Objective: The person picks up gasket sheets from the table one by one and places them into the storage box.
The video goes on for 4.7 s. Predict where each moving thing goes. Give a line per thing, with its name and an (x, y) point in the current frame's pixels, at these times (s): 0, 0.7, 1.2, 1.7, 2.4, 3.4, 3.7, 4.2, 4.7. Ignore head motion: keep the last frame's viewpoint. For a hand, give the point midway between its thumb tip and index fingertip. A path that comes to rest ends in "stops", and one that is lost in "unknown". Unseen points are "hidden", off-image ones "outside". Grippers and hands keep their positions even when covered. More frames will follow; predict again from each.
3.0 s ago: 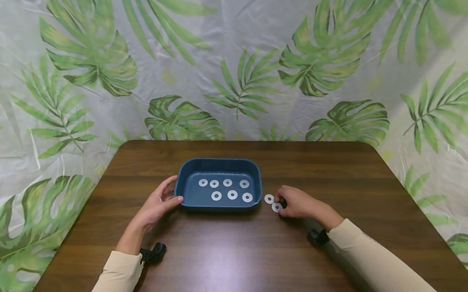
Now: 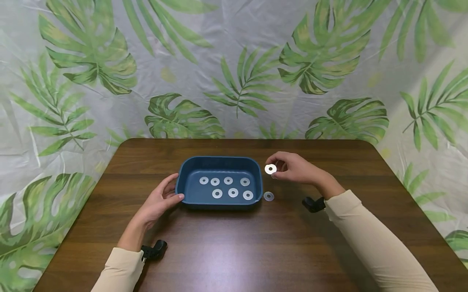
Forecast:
silver ring gasket: (271, 169) (237, 157) (210, 169) (202, 174) (197, 185) stops
right hand: (272, 170) (239, 159) (212, 170) (205, 175) (208, 171) (274, 179) (273, 185) (273, 188) (273, 192)

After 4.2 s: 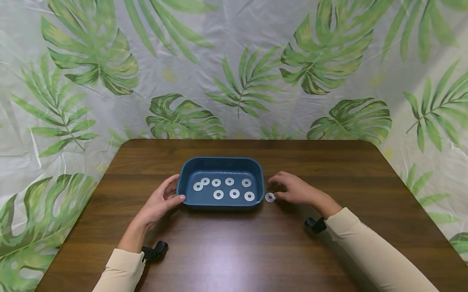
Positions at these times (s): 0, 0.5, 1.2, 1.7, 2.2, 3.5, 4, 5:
silver ring gasket: (270, 197) (270, 197) (270, 196) (269, 196) (269, 196) (277, 175) (266, 161) (215, 173)
right hand: (275, 189) (274, 193) (273, 195) (271, 194) (271, 195) (280, 176) (268, 162) (217, 174)

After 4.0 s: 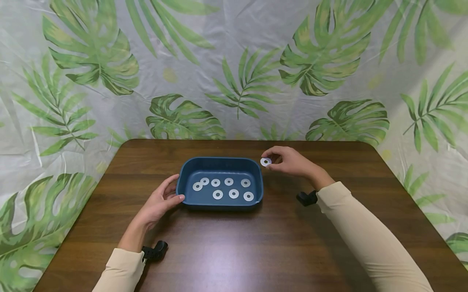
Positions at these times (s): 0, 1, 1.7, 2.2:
silver ring gasket: (265, 161) (215, 172) (204, 176) (206, 190)
right hand: (267, 163) (217, 174) (206, 176) (216, 172)

